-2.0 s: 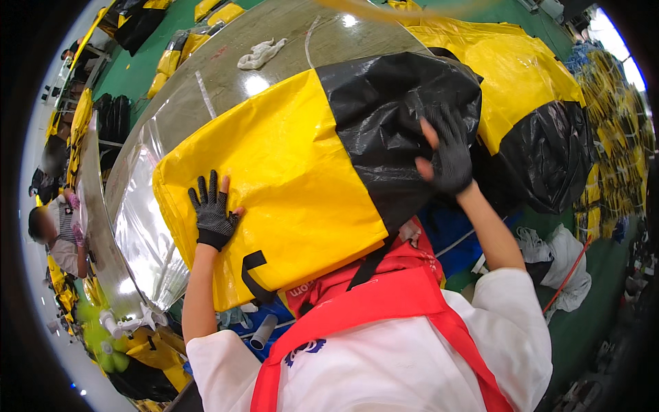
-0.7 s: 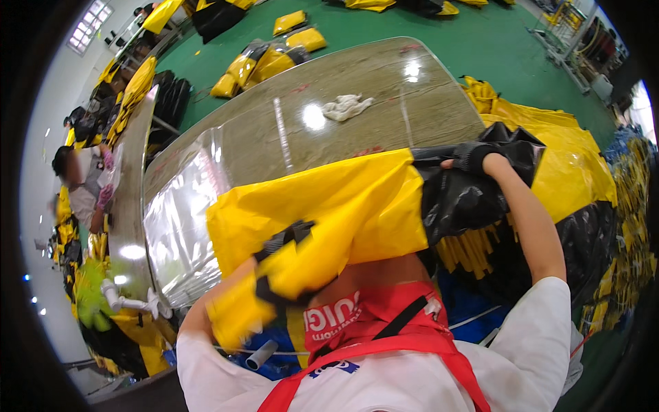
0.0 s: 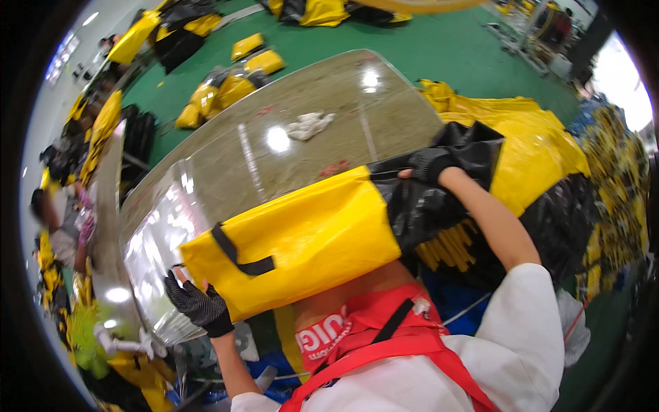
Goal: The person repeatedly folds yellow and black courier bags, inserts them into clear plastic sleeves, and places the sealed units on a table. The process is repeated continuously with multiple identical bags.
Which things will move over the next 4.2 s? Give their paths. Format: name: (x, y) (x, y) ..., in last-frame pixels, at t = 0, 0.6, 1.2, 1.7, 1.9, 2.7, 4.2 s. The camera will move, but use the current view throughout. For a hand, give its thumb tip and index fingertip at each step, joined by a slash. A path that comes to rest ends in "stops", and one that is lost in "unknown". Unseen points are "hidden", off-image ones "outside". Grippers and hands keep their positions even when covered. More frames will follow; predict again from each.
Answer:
yellow and black courier bag: (345, 225) (360, 217) (365, 215) (308, 236) (295, 247) (310, 271) (386, 182)
left hand: (219, 278)/(198, 265) (349, 244)/(340, 207) (420, 201)/(407, 169) (275, 191)/(261, 166) (324, 226)/(308, 195) (234, 332)/(236, 308) (348, 188)/(339, 194)
right hand: (401, 176)/(416, 168) (438, 175)/(450, 167) (459, 189)/(460, 179) (367, 248)/(345, 228) (342, 261)/(334, 228) (317, 277)/(316, 245) (428, 192)/(423, 179)

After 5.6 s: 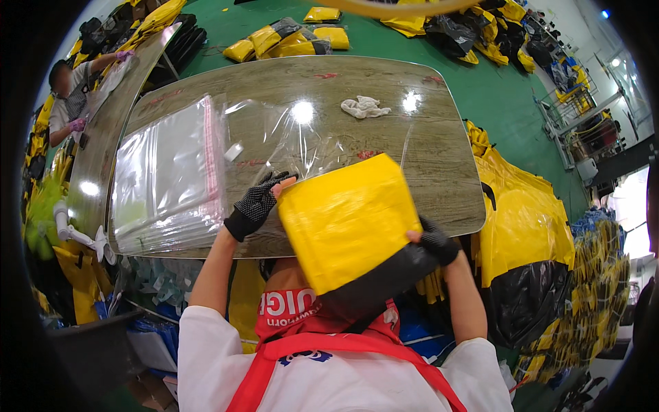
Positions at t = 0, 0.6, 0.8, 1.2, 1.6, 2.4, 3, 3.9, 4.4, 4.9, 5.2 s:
yellow and black courier bag: (355, 235) (330, 252) (329, 264) (325, 269) (322, 271) (331, 283) (328, 286) (338, 288) (331, 286) (321, 244) (389, 225)
clear plastic sleeve: (288, 146) (295, 137) (313, 149) (325, 165) (317, 169) (333, 196) (336, 210) (332, 250) (329, 264) (320, 232) (378, 219)
left hand: (282, 188)/(293, 180) (287, 222)/(276, 180) (284, 230)/(253, 200) (276, 235)/(278, 220) (267, 251)/(269, 240) (290, 287)/(288, 267) (288, 309)/(286, 281) (294, 270)/(299, 254) (286, 263)/(290, 247) (300, 315)/(295, 288) (340, 316)/(346, 284)
right hand: (408, 232)/(400, 218) (371, 161)/(372, 173) (392, 184)/(390, 194) (389, 222)/(384, 216) (390, 216)/(387, 216) (372, 295)/(370, 279) (369, 329)/(364, 302) (395, 255)/(380, 247) (380, 276)/(377, 253) (392, 315)/(405, 259) (418, 284)/(428, 207)

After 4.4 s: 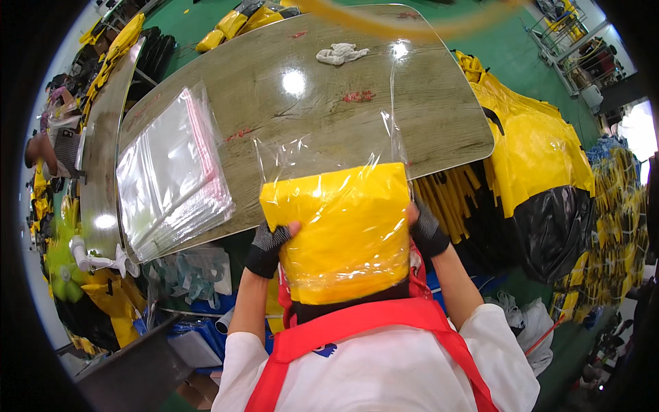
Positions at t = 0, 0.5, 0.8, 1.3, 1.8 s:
yellow and black courier bag: (342, 237) (323, 194) (364, 141) (354, 151) (328, 146)
clear plastic sleeve: (336, 214) (319, 182) (349, 136) (355, 142) (329, 136)
left hand: (291, 222)/(295, 205) (318, 275)/(309, 248) (354, 266)/(353, 229) (281, 214)/(254, 148) (155, 167)/(183, 128)
right hand: (391, 217)/(385, 194) (408, 256)/(413, 194) (417, 205)/(409, 116) (441, 146)/(420, 134) (451, 81)/(434, 72)

